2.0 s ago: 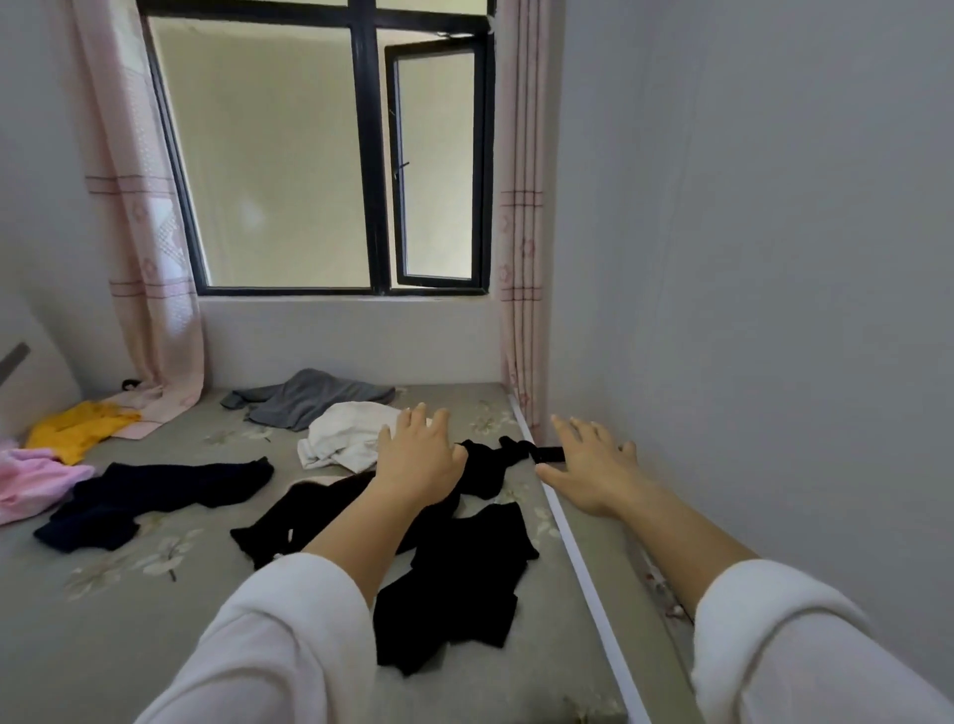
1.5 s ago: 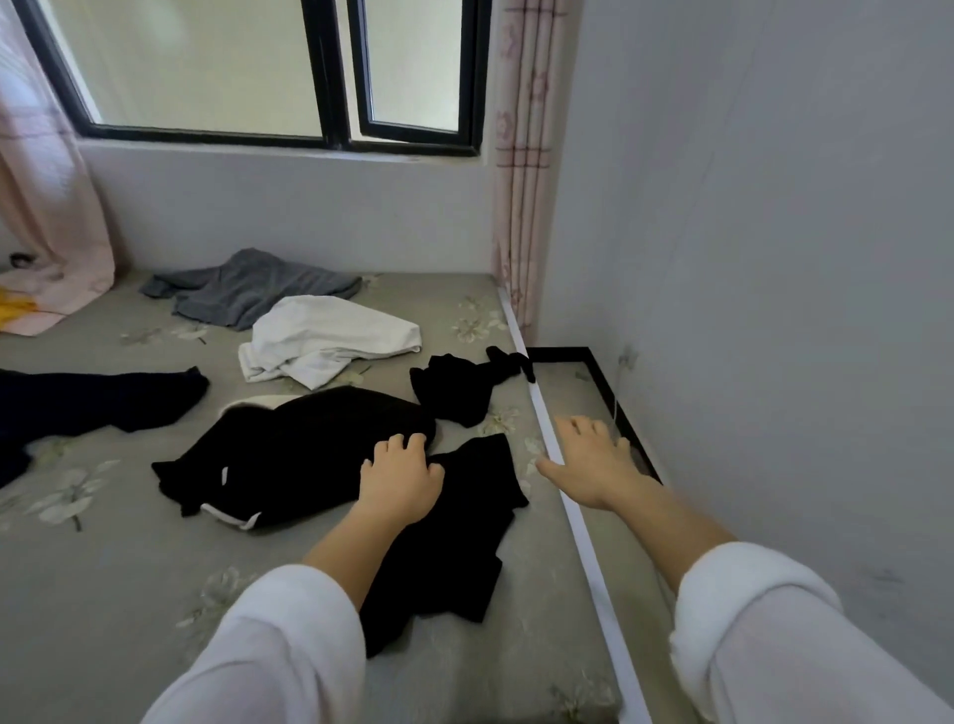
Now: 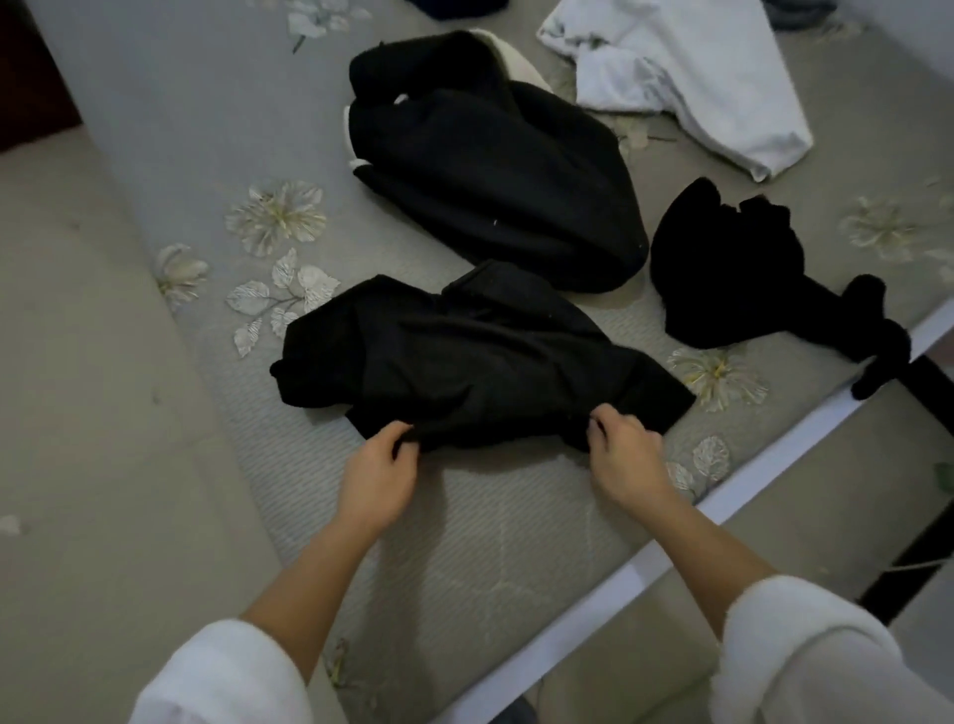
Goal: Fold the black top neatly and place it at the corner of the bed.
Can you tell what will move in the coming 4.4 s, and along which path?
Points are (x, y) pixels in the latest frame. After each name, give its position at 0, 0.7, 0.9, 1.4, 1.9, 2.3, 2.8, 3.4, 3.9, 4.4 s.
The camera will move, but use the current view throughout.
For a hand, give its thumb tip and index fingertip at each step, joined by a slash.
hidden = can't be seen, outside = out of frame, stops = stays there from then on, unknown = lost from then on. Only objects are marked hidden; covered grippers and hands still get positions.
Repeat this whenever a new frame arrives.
black long-sleeved top: (477, 366) (621, 50) (644, 131) outside (467, 244) (449, 290) (462, 282) (448, 296) (484, 229) (643, 357)
right hand: (593, 417)/(589, 428) outside outside outside (554, 163)/(548, 148) (545, 336)/(572, 349) (667, 243)/(693, 220) (562, 351)/(550, 347) (661, 116)/(672, 151) unknown

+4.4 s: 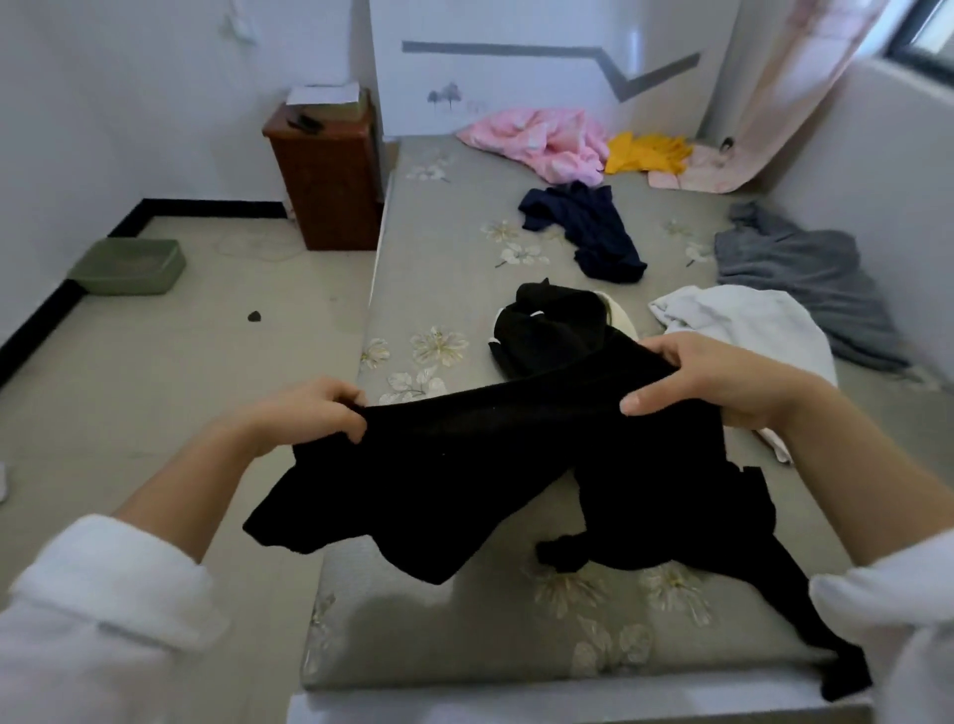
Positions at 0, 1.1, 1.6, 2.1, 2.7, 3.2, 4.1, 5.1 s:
black long-sleeved top: (499, 448) (388, 291) (459, 469) (463, 515) (471, 496) (472, 467) (450, 482) (474, 488)
left hand: (365, 440)/(357, 435) (272, 291)/(290, 284) (341, 571)/(327, 586) (375, 595)/(371, 609) (414, 405)/(413, 396) (406, 359)/(408, 363) (507, 491)/(511, 466) (587, 567)/(567, 531)
right hand: (626, 414)/(608, 399) (648, 309)/(631, 299) (593, 574)/(585, 568) (568, 616)/(567, 598) (527, 392)/(551, 373) (553, 374)/(558, 373) (577, 429)/(605, 398) (543, 412)/(549, 398)

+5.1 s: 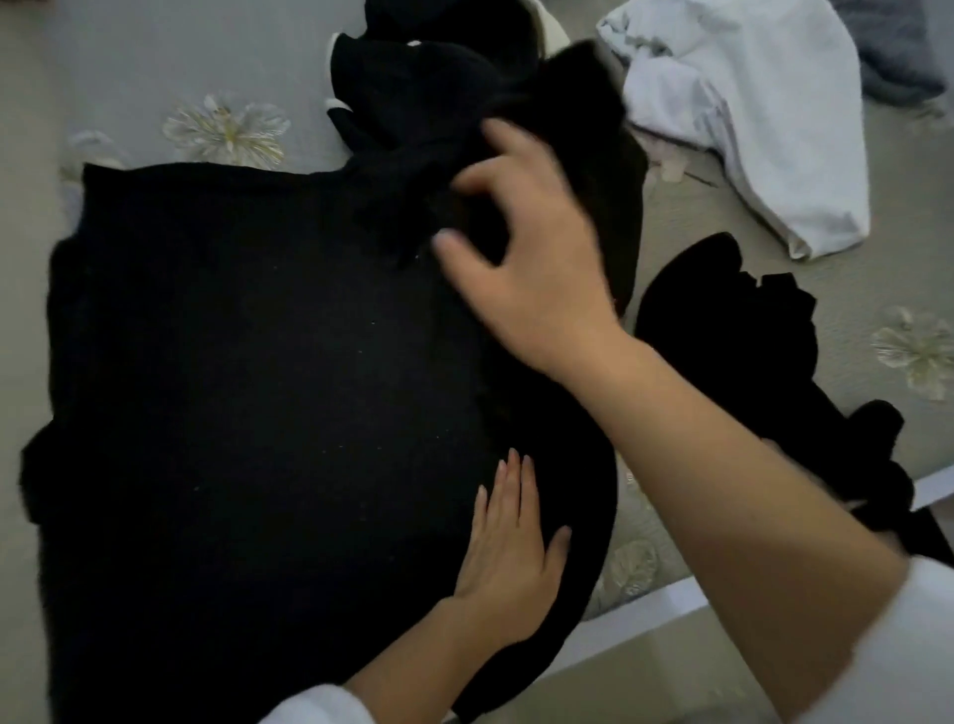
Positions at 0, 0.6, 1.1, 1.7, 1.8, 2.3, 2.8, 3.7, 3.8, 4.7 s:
black long-sleeved top: (320, 440) (333, 441) (331, 445) (325, 431) (326, 427) (321, 433) (318, 421) (325, 412) (323, 416) (355, 421)
left hand: (568, 509)/(523, 445) (304, 433)/(311, 409) (300, 322)/(275, 272) (244, 258)/(254, 249) (241, 250)/(241, 224) (223, 284)/(177, 243) (297, 415)/(277, 352) outside/(567, 619) (555, 723)/(568, 631) (19, 445)/(57, 469)
right hand: (449, 232)/(460, 193) (426, 469)/(432, 403) (413, 367)/(426, 342) (411, 362)/(423, 319) (404, 377)/(414, 332) (371, 503)/(390, 498) (490, 433)/(489, 405) (558, 435)/(555, 420) (526, 445)/(527, 399) (210, 530)/(199, 409)

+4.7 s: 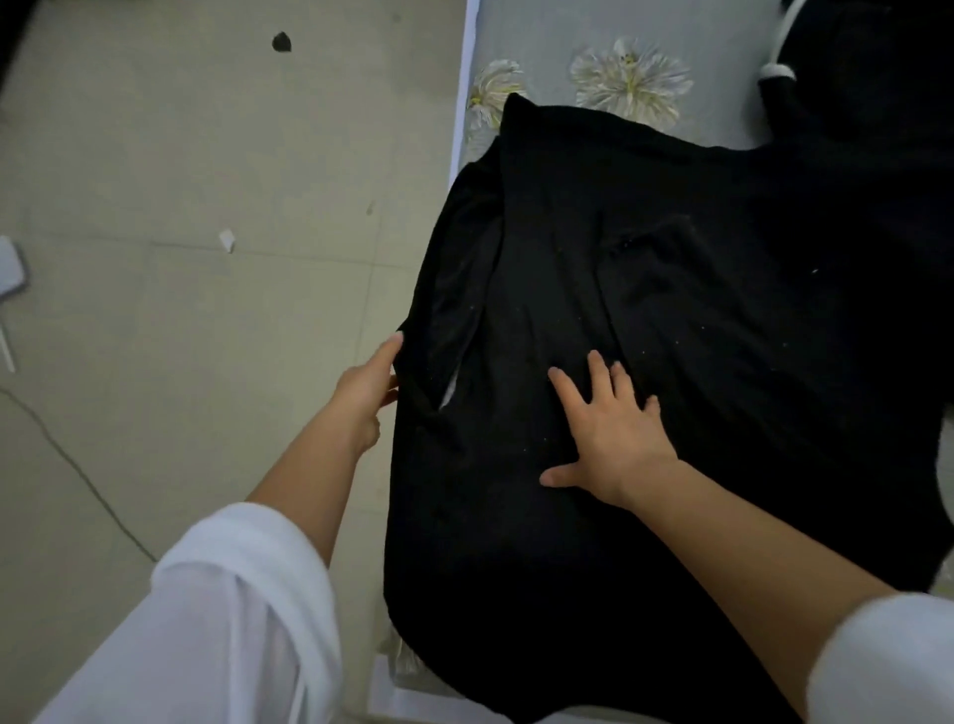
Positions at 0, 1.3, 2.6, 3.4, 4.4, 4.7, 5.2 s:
black long-sleeved top: (656, 418) (682, 394) (663, 438) (659, 461) (681, 446) (683, 474) (729, 475)
left hand: (410, 340)/(412, 366) (261, 228)/(259, 212) (438, 593)/(438, 573) (381, 622)/(393, 629) (444, 620)/(424, 620) (415, 701)/(395, 656) (409, 559)/(412, 563)
right hand: (541, 479)/(553, 360) (539, 477)/(552, 352) (714, 398)/(714, 374) (719, 368)/(718, 363) (867, 692)/(843, 710) outside outside

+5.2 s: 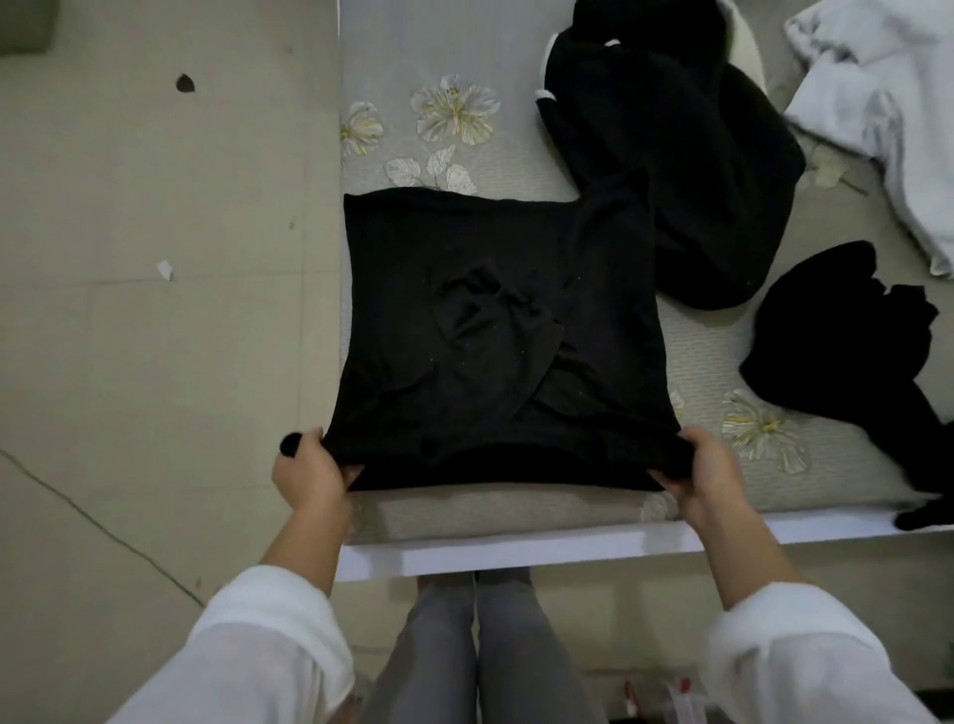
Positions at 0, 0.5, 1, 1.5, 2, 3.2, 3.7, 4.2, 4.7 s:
black long-sleeved top: (504, 351) (509, 298) (503, 276) (500, 283) (507, 399) (454, 390) (419, 396) (424, 402) (442, 430)
left hand: (325, 433)/(328, 436) (341, 222)/(349, 226) (381, 250)/(352, 252) (344, 338)/(348, 349) (337, 472)/(333, 478) (423, 395)/(435, 388) (360, 431)/(353, 429) (350, 467)/(345, 456) (337, 408)/(306, 387)
right hand: (671, 435)/(670, 433) (680, 250)/(664, 252) (640, 269)/(657, 247) (630, 336)/(637, 334) (673, 513)/(676, 506) (500, 387)/(486, 341) (406, 418)/(408, 397) (493, 415)/(501, 414) (475, 459)/(476, 479)

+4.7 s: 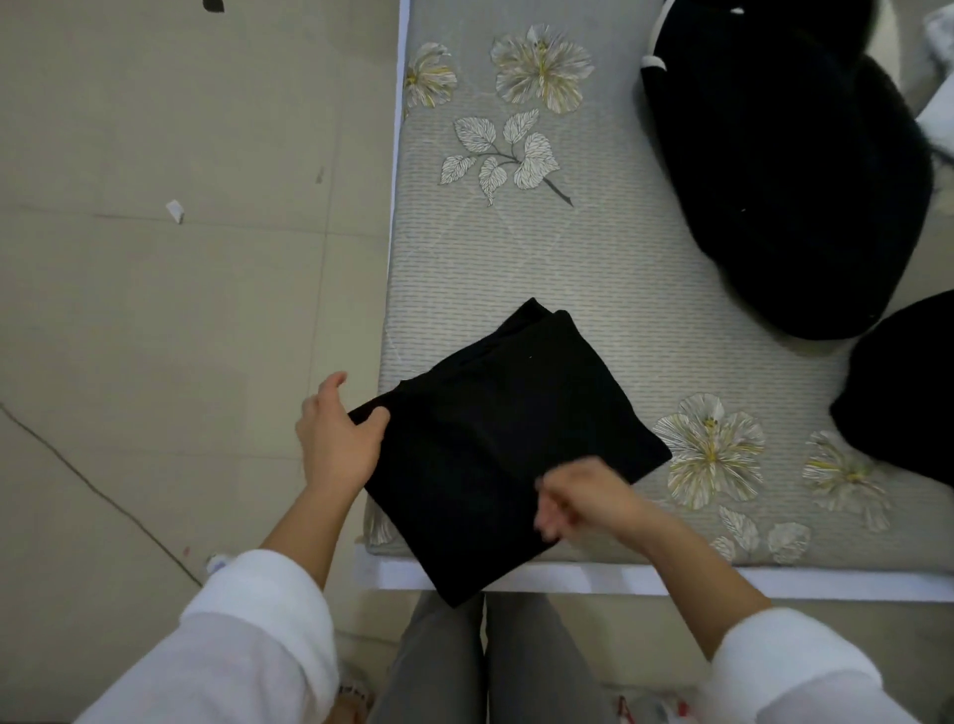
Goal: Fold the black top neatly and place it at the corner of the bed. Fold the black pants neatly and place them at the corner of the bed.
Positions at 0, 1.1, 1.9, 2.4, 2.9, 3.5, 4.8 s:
black long-sleeved top: (499, 445) (581, 454) outside outside outside outside outside
left hand: (384, 407)/(347, 377) (486, 499)/(477, 459) outside outside outside outside outside
right hand: (537, 484)/(541, 510) (731, 476)/(726, 465) outside outside outside outside outside

